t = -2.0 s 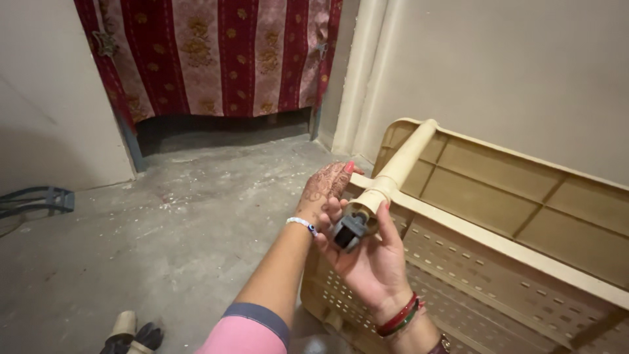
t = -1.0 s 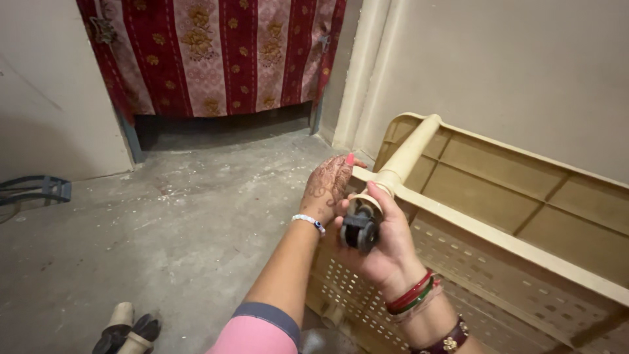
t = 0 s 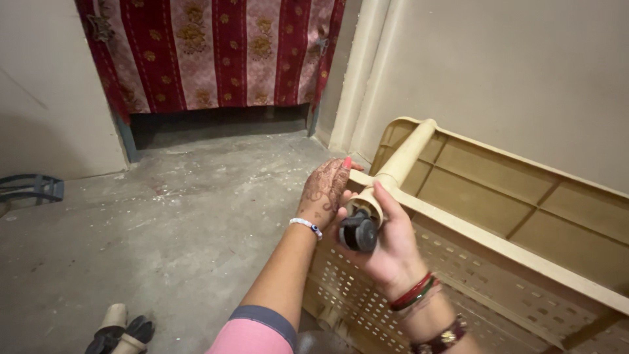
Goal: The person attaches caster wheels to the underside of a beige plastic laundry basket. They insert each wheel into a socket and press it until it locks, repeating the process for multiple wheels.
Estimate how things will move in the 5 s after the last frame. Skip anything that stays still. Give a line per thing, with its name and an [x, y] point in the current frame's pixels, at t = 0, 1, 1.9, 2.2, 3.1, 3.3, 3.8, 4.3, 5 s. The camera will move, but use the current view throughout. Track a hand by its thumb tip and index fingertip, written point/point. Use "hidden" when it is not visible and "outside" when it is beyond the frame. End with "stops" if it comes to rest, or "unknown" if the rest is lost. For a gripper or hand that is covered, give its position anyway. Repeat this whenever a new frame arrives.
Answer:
beige plastic basket rack: [472, 246] [470, 248] [464, 239] [468, 243] [470, 244] [467, 246] [459, 240] [465, 245] [467, 249]
left hand: [346, 163]/[356, 170] [346, 164]/[356, 169] [355, 182]/[358, 168] [350, 171]/[355, 166] [350, 168]/[356, 167] [346, 166]/[356, 171] [355, 170]/[356, 166] [348, 163]/[358, 170] [349, 162]/[359, 169]
right hand: [380, 185]/[355, 189] [384, 243]/[393, 226] [368, 223]/[344, 208] [357, 233]/[346, 202] [371, 236]/[370, 195] [387, 232]/[384, 219] [386, 196]/[350, 196] [378, 187]/[347, 202] [380, 189]/[355, 206]

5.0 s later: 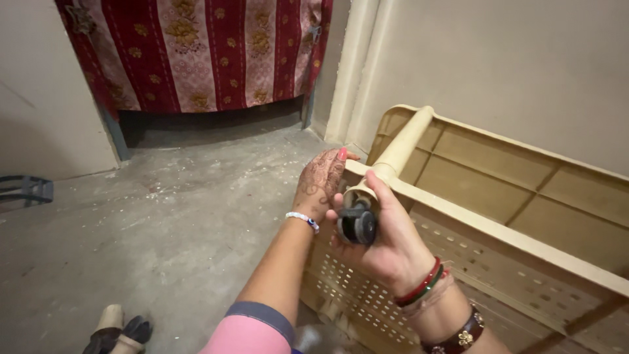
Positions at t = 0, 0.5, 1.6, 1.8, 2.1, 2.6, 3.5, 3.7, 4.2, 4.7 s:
beige plastic basket rack: [468, 238] [497, 253] [498, 246] [496, 245] [501, 248] [504, 250] [506, 249] [513, 254] [502, 248] [516, 256]
left hand: [343, 151]/[354, 158] [354, 212]/[344, 173] [392, 190]/[385, 213] [384, 188]/[381, 194] [370, 178]/[384, 205] [371, 233]/[339, 188] [370, 203]/[344, 183] [376, 180]/[372, 191] [380, 183]/[383, 205] [359, 233]/[327, 207]
right hand: [377, 178]/[350, 197] [464, 214]/[472, 191] [457, 230]/[466, 205] [455, 229]/[464, 204] [456, 230]/[464, 203] [458, 233]/[463, 203] [460, 235]/[467, 205] [462, 237]/[468, 204] stops

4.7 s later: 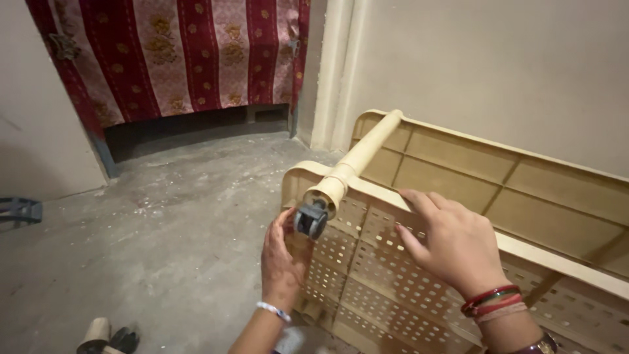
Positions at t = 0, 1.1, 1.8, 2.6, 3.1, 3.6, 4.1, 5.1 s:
beige plastic basket rack: [447, 240] [453, 233] [429, 230] [415, 232] [410, 242] [400, 250] [434, 250] [397, 221]
black caster wheel with beige socket: [316, 212] [316, 211] [309, 208] [309, 214] [311, 212] [311, 212] [311, 212] [302, 206]
left hand: [314, 229]/[289, 208] [341, 177]/[322, 177] [300, 194]/[315, 155] [301, 193]/[312, 160] [299, 182]/[306, 161] [290, 190]/[304, 163] [295, 195]/[310, 164] [292, 195]/[307, 157]
right hand: [400, 226]/[406, 193] [403, 220]/[409, 194] [353, 202]/[320, 210] [323, 177]/[304, 196] [367, 216]/[373, 186] [373, 211]/[362, 186] [385, 250]/[369, 188] [336, 188]/[298, 189]

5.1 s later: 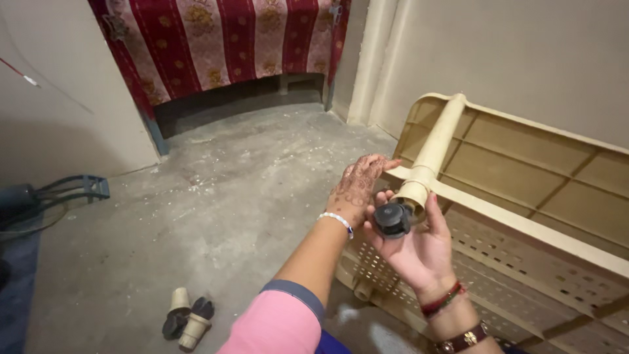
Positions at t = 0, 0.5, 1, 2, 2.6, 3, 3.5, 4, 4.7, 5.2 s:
beige plastic basket rack: [493, 231] [491, 232] [500, 228] [509, 224] [509, 223] [506, 220] [517, 229] [521, 227] stops
left hand: [375, 195]/[394, 160] [377, 203]/[395, 160] [379, 194]/[394, 158] [389, 193]/[397, 160] [379, 187]/[392, 159] [379, 199]/[395, 160] [378, 207]/[383, 162] [420, 208]/[415, 205] [426, 197]/[426, 201] [425, 206]/[418, 207]
right hand: [433, 198]/[393, 197] [404, 181]/[387, 196] [426, 186]/[393, 189] [424, 180]/[395, 193] [431, 185]/[400, 187] [416, 174]/[399, 178] [471, 210]/[458, 207] [454, 224]/[476, 211] [457, 219]/[473, 199] [457, 220]/[472, 201]

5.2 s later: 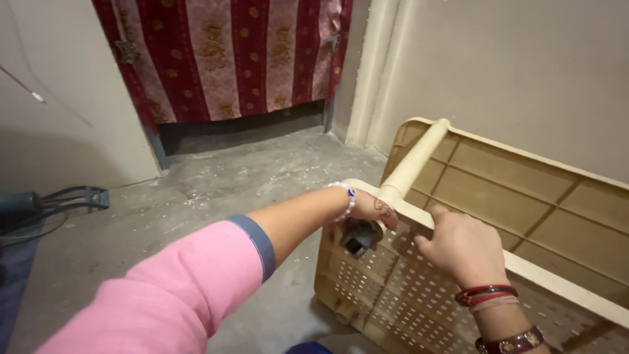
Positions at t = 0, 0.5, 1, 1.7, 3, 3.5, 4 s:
beige plastic basket rack: [482, 249] [491, 253] [489, 254] [487, 253] [459, 248] [456, 235] [468, 239]
left hand: [390, 226]/[387, 227] [387, 201]/[392, 220] [375, 265]/[371, 212] [333, 222]/[346, 181] [350, 199]/[361, 180] [350, 198]/[360, 175] [355, 208]/[362, 180]
right hand: [418, 241]/[435, 223] [420, 243]/[438, 226] [417, 242]/[431, 216] [396, 218]/[361, 228] [515, 260]/[508, 253] [509, 259]/[512, 248] [395, 211]/[348, 204]

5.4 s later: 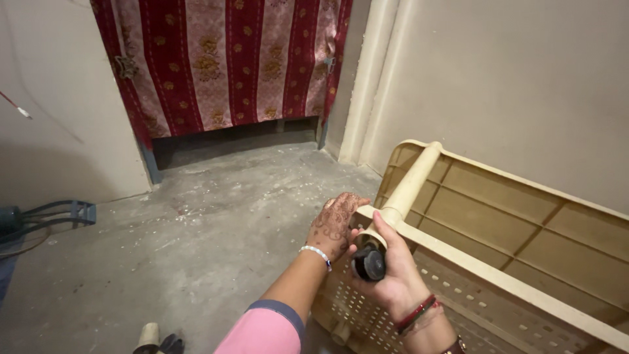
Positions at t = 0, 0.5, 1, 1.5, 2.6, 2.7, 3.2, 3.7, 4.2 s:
beige plastic basket rack: [476, 263] [474, 259] [475, 259] [470, 255] [526, 304] [536, 309] outside outside outside
black caster wheel with beige socket: [370, 257] [367, 256] [370, 258] [368, 254] [393, 263] [393, 263] [393, 263] [393, 263] outside
left hand: [354, 230]/[366, 200] [357, 233]/[364, 200] [357, 229]/[366, 200] [354, 220]/[365, 200] [346, 209]/[349, 199] [358, 212]/[361, 201] [499, 297]/[495, 272] [521, 333]/[549, 324] [578, 328]/[628, 324]
right hand: [379, 212]/[361, 225] [395, 223]/[367, 228] [384, 216]/[362, 226] [385, 216]/[367, 224] outside/[623, 328] outside outside outside outside

